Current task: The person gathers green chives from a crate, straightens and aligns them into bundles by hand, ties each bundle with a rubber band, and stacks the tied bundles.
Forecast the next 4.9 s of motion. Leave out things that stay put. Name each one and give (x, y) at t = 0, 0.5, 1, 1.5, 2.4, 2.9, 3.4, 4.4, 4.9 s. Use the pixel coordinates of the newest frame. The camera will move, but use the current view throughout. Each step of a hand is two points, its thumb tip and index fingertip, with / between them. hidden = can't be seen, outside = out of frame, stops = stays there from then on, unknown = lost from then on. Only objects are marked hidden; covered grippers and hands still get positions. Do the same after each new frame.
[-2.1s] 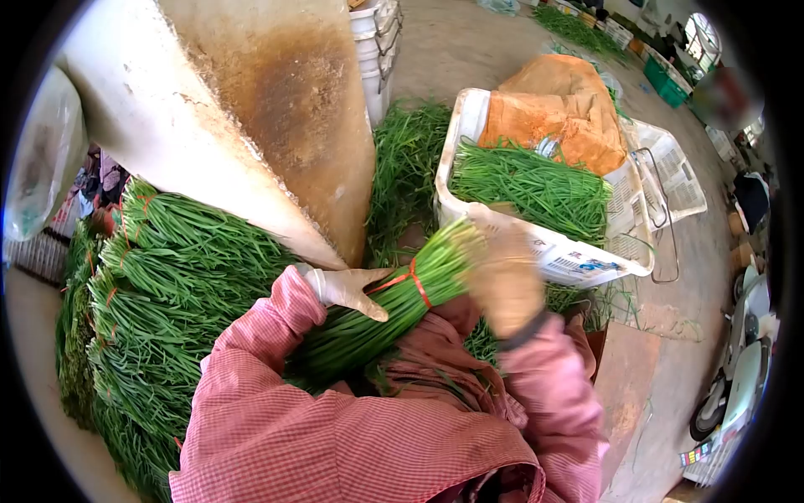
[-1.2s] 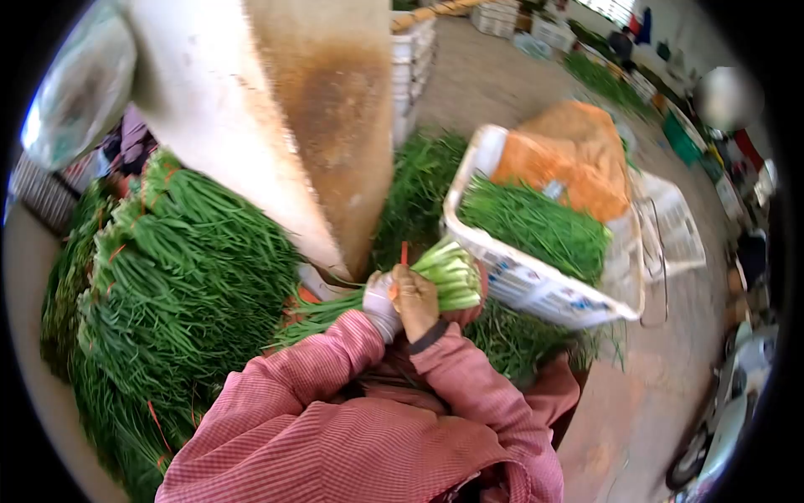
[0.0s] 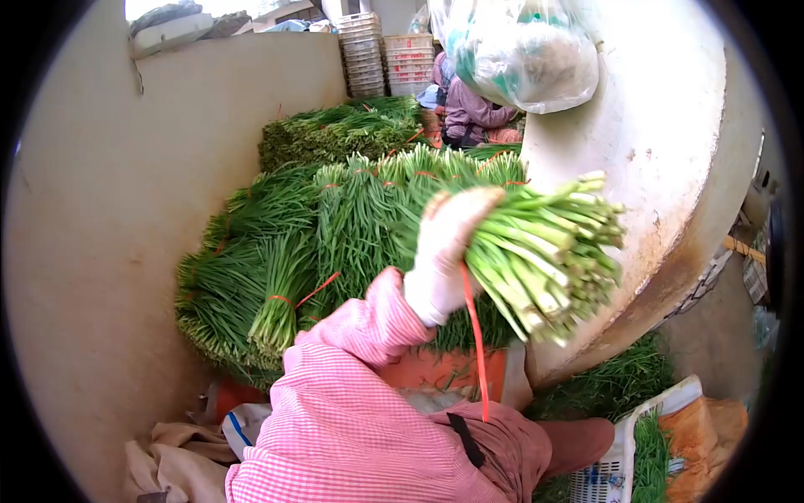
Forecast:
chive bundle tied with a red band: (484, 239) (262, 146) (289, 219) hidden hidden hidden hidden hidden hidden
left hand: (505, 255)/(499, 195) (280, 143)/(271, 122) (317, 228)/(311, 212) outside unknown
right hand: (557, 428)/(567, 420) (540, 425)/(548, 421) (548, 428)/(554, 428) outside unknown

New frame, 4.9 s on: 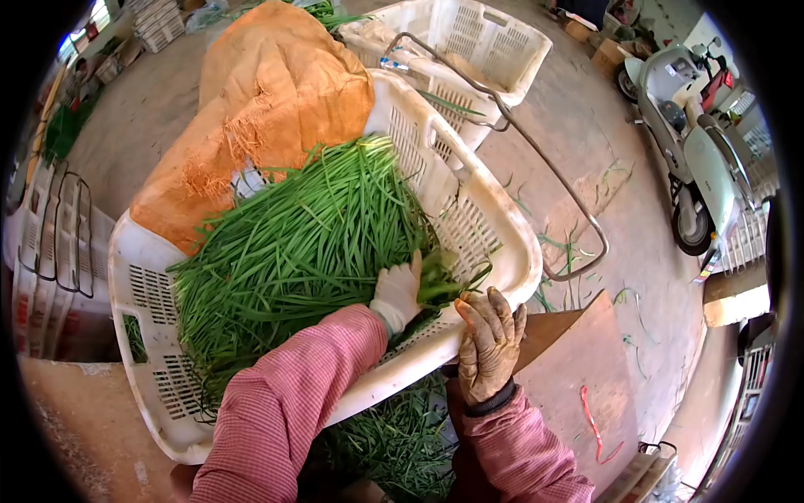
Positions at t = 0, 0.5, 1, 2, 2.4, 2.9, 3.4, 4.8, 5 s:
small bunch of green chives: (404, 308) (345, 275) (309, 302) hidden outside outside outside outside outside
left hand: (421, 305)/(415, 251) (367, 288)/(361, 251) (341, 317)/(347, 285) unknown
right hand: (463, 333)/(462, 304) (472, 327)/(509, 280) (276, 289)/(286, 254) unknown

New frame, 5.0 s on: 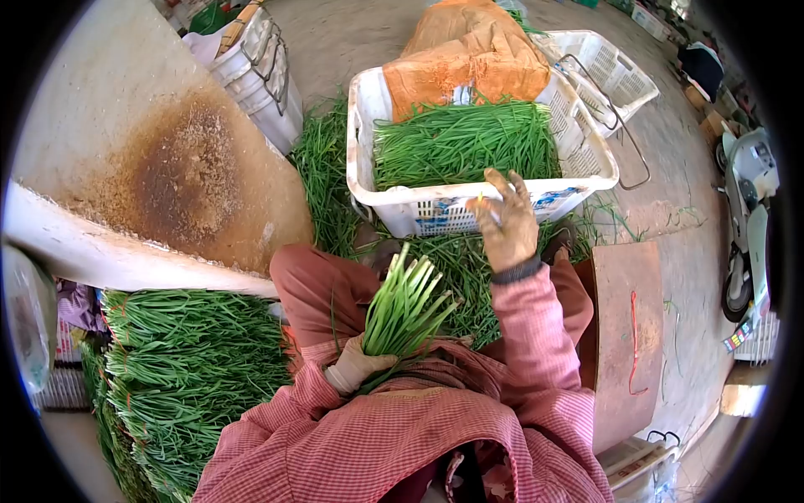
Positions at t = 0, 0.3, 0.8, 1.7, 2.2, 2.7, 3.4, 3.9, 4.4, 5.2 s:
small bunch of green chives: (396, 321) (388, 319) (393, 319) (394, 323) (400, 321) (424, 339) (382, 224) (301, 174) (361, 204) (395, 279)
left hand: (397, 359)/(396, 339) (390, 353)/(394, 333) (384, 348)/(397, 333) (389, 299)/(389, 268) (384, 302)/(392, 289) (279, 238)/(255, 218) (384, 124)/(398, 116) (220, 95)/(222, 90) (299, 193)/(299, 175) (328, 253)/(346, 218)
right hand: (461, 217)/(467, 214) (404, 297)/(412, 287) (428, 317)/(436, 285) (412, 278)/(403, 267) (407, 261)/(398, 251) (480, 273)/(460, 280) (412, 171)/(424, 139) (525, 259)/(529, 244) (376, 248)/(370, 196) (361, 314)/(349, 282)

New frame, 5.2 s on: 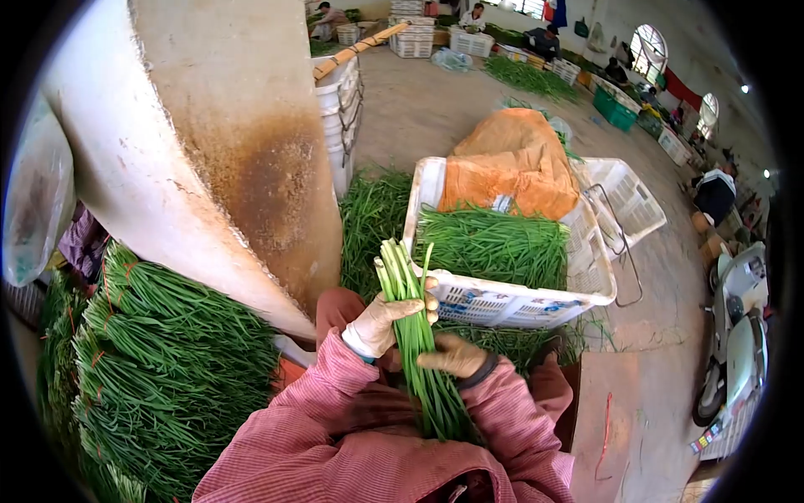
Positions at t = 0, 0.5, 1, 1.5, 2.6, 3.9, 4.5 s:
small bunch of green chives: (417, 346) (428, 355) (438, 342) (448, 321) (448, 258) (610, 442) (610, 442)
left hand: (417, 305)/(430, 283) (471, 339)/(484, 326) (467, 295)/(468, 282) (448, 256)/(464, 248) (499, 196)/(498, 196) (541, 253)/(536, 221) (540, 239)/(539, 216)
right hand: (417, 361)/(406, 335) (491, 254)/(480, 273) (499, 287)/(531, 231) (449, 352)/(462, 322) (499, 304)/(550, 243) (625, 347)/(644, 338) (581, 287)/(586, 272)

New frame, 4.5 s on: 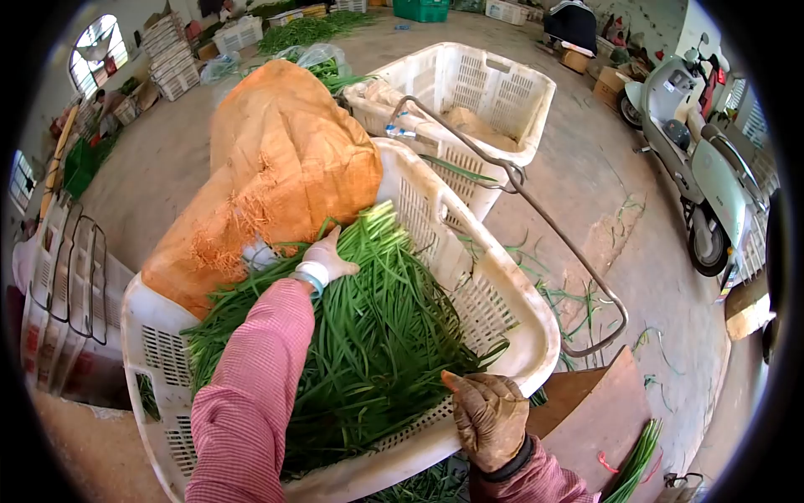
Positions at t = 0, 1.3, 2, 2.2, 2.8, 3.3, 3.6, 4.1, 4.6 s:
thick bunch of green chives: (349, 283) (271, 348) (276, 385) (496, 326) hidden hidden hidden hidden outside
left hand: (355, 268)/(334, 225) (302, 352)/(290, 305) (354, 284)/(353, 261) (315, 258)/(318, 247) unknown
right hand: (458, 404)/(455, 370) (239, 324)/(248, 288) (277, 373)/(278, 320) unknown

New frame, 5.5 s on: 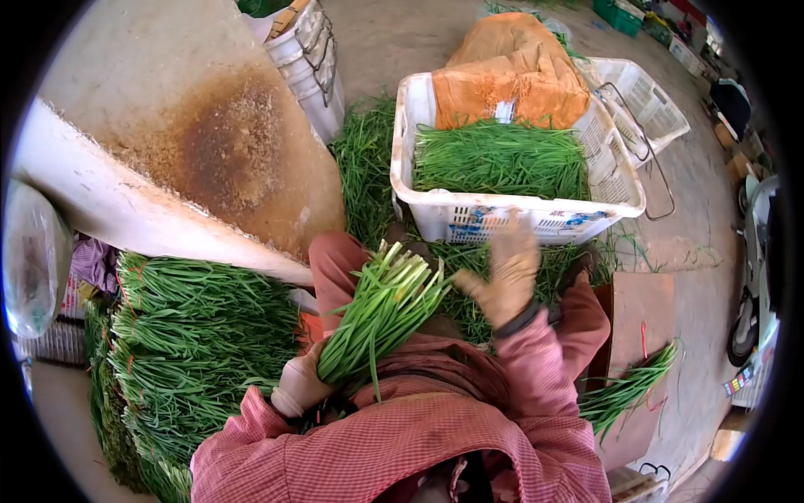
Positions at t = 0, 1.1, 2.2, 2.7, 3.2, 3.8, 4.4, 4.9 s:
thick bunch of green chives: (374, 321) (379, 327) (373, 338) (374, 332) (381, 331) (387, 329) (376, 327) (347, 310)
left hand: (348, 381)/(331, 338) (320, 356)/(331, 324) (345, 392)/(342, 359) (349, 395)/(349, 363) (359, 389)/(354, 355) (357, 396)/(355, 359) (356, 395)/(354, 364) (328, 385)/(346, 364)
right hand: (462, 272)/(489, 225) (440, 293)/(435, 280) (422, 315)/(430, 312) (452, 293)/(453, 284) (458, 280)/(459, 276) (485, 247)/(474, 250) (435, 311)/(435, 306) (536, 238)/(555, 213)

